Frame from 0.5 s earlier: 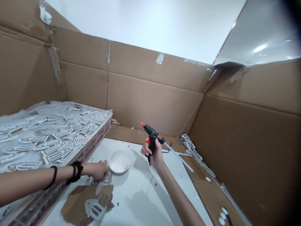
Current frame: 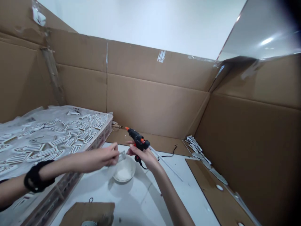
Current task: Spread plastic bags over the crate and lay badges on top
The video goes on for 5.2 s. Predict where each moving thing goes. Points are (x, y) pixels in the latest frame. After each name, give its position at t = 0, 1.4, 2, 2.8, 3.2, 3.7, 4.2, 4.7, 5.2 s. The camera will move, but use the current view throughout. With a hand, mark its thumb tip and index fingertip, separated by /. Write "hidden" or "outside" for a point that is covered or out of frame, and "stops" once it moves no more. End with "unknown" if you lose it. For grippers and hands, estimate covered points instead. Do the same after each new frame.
black and orange hot glue gun: (138, 139) (157, 131) (164, 139) (157, 141) (158, 141) (157, 140) (172, 136) (159, 141) (158, 141)
white arched window badge: (121, 156) (143, 137) (132, 127) (133, 128) (134, 128) (132, 127) (133, 124) (136, 129) (137, 130)
left hand: (115, 159)/(111, 165) (141, 137)/(139, 131) (135, 126)/(133, 131) (136, 128)/(136, 129) (136, 129)/(137, 130) (134, 128)/(134, 130) (134, 124)/(132, 127) (138, 129)/(132, 134) (139, 130)/(133, 135)
right hand: (132, 144)/(128, 144) (149, 132)/(146, 141) (154, 138)/(151, 144) (148, 141)/(156, 150) (150, 139)/(156, 149) (150, 139)/(156, 150) (162, 135)/(158, 140) (155, 141)/(154, 150) (154, 141)/(161, 151)

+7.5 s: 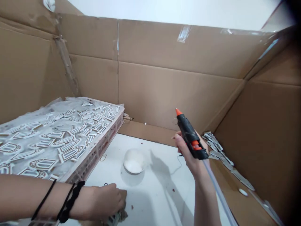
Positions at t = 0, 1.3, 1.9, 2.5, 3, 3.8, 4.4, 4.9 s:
black and orange hot glue gun: (190, 136) (195, 135) (188, 131) (166, 131) (180, 142) (155, 146) (167, 134) (171, 137)
white arched window badge: (114, 219) (142, 152) (141, 153) (142, 133) (142, 138) (147, 142) (145, 131) (145, 130)
left hand: (109, 209)/(113, 208) (138, 154)/(136, 155) (138, 155)/(136, 156) (152, 136)/(146, 139) (146, 129)/(146, 145) (153, 132)/(148, 142) (151, 130)/(150, 132) (151, 129)/(149, 132)
right hand: (175, 134)/(176, 137) (180, 132)/(177, 138) (175, 129)/(173, 137) (157, 133)/(158, 138) (167, 134)/(169, 141) (152, 142)/(152, 149) (157, 135)/(162, 138) (168, 134)/(166, 146)

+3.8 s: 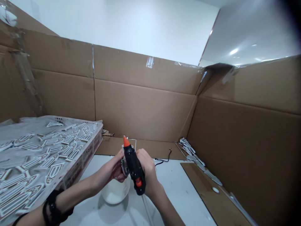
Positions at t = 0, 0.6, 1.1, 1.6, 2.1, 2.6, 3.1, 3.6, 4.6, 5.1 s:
black and orange hot glue gun: (134, 166) (145, 151) (148, 153) (146, 154) (147, 154) (147, 153) (157, 145) (152, 151) (146, 153) (147, 155)
white arched window badge: (125, 164) (124, 151) (123, 150) (124, 152) (124, 152) (124, 152) (121, 143) (122, 144) (123, 148) (121, 149)
left hand: (130, 152)/(126, 163) (128, 149)/(129, 151) (128, 149)/(127, 151) (130, 151)/(129, 152) (130, 151)/(129, 153) (130, 150)/(131, 150) (122, 142)/(118, 146) (122, 143)/(124, 142) (125, 145)/(125, 145) (125, 148)/(126, 147)
right hand: (130, 162)/(131, 171) (135, 155)/(141, 156) (145, 151)/(145, 163) (143, 152)/(147, 165) (144, 151)/(149, 164) (143, 150)/(150, 164) (163, 134)/(154, 151) (154, 146)/(148, 159) (143, 150)/(149, 164) (142, 154)/(151, 166)

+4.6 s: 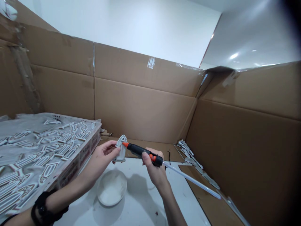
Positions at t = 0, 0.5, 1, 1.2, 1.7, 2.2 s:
black and orange hot glue gun: (144, 154) (145, 156) (155, 155) (136, 177) (142, 181) (148, 184)
white arched window badge: (121, 149) (119, 150) (30, 143) outside hidden hidden
left hand: (123, 146)/(123, 145) (123, 149)/(123, 148) (46, 136)/(41, 143) (13, 151)/(4, 159) outside outside
right hand: (142, 151)/(147, 165) (140, 155)/(148, 167) (149, 153)/(142, 163) (137, 170)/(130, 190) (148, 166)/(133, 195) (153, 172)/(139, 196)

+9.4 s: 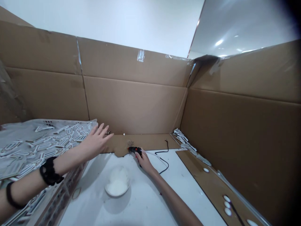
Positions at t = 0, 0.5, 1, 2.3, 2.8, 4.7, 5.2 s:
black and orange hot glue gun: (135, 151) (138, 150) (137, 155) (138, 143) (139, 144) hidden hidden
left hand: (107, 143)/(114, 135) (126, 183)/(133, 176) (121, 156)/(120, 149) (119, 151)/(116, 146) (117, 140)/(118, 140) (123, 147)/(121, 144) (123, 146)/(122, 144)
right hand: (136, 152)/(135, 155) (139, 154)/(137, 152) (138, 160)/(136, 154) (138, 147)/(138, 146) (148, 148)/(147, 140) unknown

